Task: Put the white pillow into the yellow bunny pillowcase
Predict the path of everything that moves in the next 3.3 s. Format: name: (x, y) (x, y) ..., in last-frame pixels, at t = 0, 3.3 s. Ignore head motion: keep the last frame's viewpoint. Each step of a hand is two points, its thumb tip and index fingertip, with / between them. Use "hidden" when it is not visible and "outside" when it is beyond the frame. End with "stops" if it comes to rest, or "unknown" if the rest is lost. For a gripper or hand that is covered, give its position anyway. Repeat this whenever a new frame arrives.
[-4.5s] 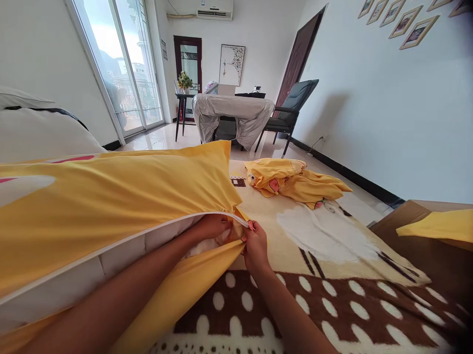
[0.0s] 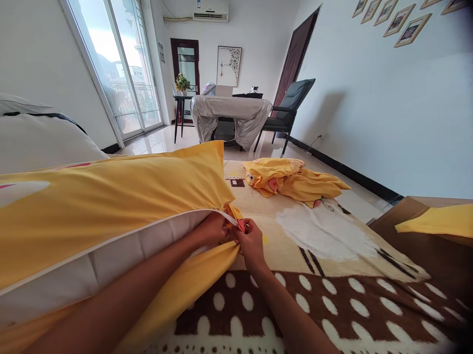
yellow bunny pillowcase: (124, 205) (186, 207)
left hand: (229, 231)/(241, 229) (202, 106)/(199, 122)
right hand: (232, 226)/(238, 227) (265, 220)/(241, 219)

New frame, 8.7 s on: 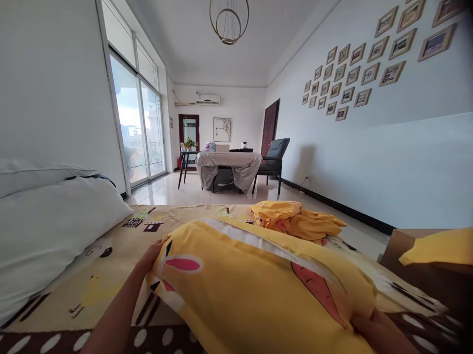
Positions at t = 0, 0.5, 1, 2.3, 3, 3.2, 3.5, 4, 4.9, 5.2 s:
yellow bunny pillowcase: (255, 290) (251, 301) (246, 319) (236, 312) (238, 257) (237, 250) (236, 252) (238, 252) (229, 257) (231, 261)
white pillow: (248, 239) (240, 245) (228, 254) (229, 258) (233, 222) (233, 260) (232, 269) (255, 275) (231, 290) (242, 288)

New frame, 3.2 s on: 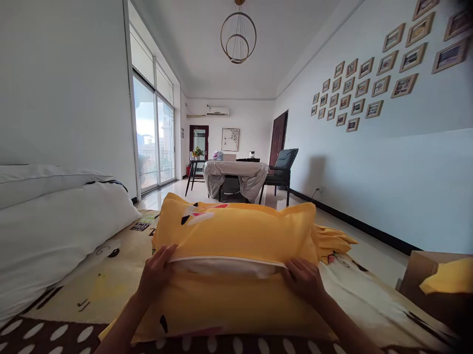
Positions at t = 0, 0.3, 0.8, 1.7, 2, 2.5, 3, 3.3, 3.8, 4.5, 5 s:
yellow bunny pillowcase: (233, 258) (232, 260) (232, 259) (225, 264) (226, 267) (229, 266) (244, 260) (236, 254) (232, 254) (226, 259) (226, 258)
white pillow: (229, 267) (227, 276) (247, 283) (225, 297) (235, 295) (232, 290) (243, 275) (225, 269) (223, 268) (215, 268) (214, 267)
left hand: (164, 255)/(176, 244) (170, 261)/(180, 258) (185, 277)/(185, 292) (163, 308)/(166, 323) (159, 309)/(167, 319) (164, 305)/(165, 319) (197, 273)/(190, 281) (284, 277)/(293, 263) (288, 269)/(294, 273) stops
right hand: (285, 260)/(289, 269) (284, 269)/(289, 276) (221, 330)/(206, 303) (280, 291)/(274, 291) (315, 275)/(308, 271) (297, 282)/(293, 281) (306, 282)/(313, 291) (307, 284)/(314, 293) (312, 273)/(316, 280) (305, 288)/(311, 297) (300, 284)/(308, 298)

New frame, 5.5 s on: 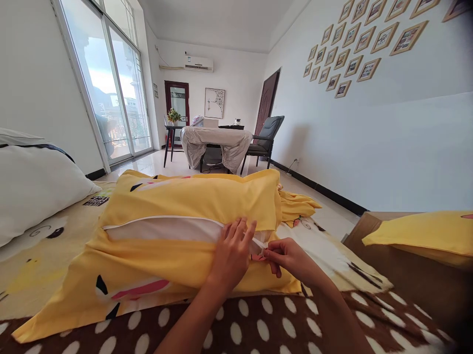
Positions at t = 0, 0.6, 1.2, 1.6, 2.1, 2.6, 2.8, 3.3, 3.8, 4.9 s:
yellow bunny pillowcase: (185, 244) (187, 246) (189, 243) (184, 235) (176, 238) (184, 238) (187, 236) (189, 234) (172, 243) (171, 244)
white pillow: (174, 229) (185, 228) (190, 229) (182, 248) (172, 259) (180, 261) (183, 261) (186, 256) (181, 267) (177, 267)
left hand: (246, 241)/(255, 223) (256, 252)/(255, 262) (128, 232)/(120, 243) (91, 284)/(92, 297) (23, 323)/(32, 332) (89, 266)/(69, 283) (86, 266)/(69, 277) (93, 268)/(72, 280) (70, 286)/(33, 311) (71, 286)/(50, 314)
right hand: (260, 251)/(266, 263) (260, 247)/(264, 260) (266, 249)/(268, 260) (261, 246)/(261, 250) (82, 340)/(69, 314) (96, 352)/(59, 318) (94, 349)/(61, 322) outside/(67, 319) (66, 303)/(65, 318) (66, 309)/(62, 317)

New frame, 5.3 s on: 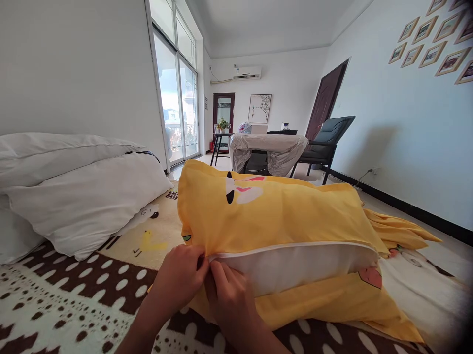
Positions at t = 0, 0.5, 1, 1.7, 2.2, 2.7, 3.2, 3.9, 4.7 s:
white pillow: (288, 265) (292, 266) (290, 265) (288, 264) (292, 267) (303, 264) (317, 269) (319, 264) (320, 262)
left hand: (205, 257)/(196, 272) (207, 258)/(197, 271) (205, 258)/(189, 272) (208, 256)/(199, 272) (204, 265)/(187, 277) (191, 259)/(174, 272) (194, 261)/(175, 271) (246, 274)/(249, 279) (247, 279)/(250, 286)
right hand: (213, 268)/(207, 275) (213, 272)/(209, 278) (209, 269)/(203, 274) (205, 269)/(202, 276) (206, 274)/(203, 283) (228, 267)/(228, 278) (254, 276)/(251, 285) (264, 275)/(259, 282) (263, 270)/(265, 282)

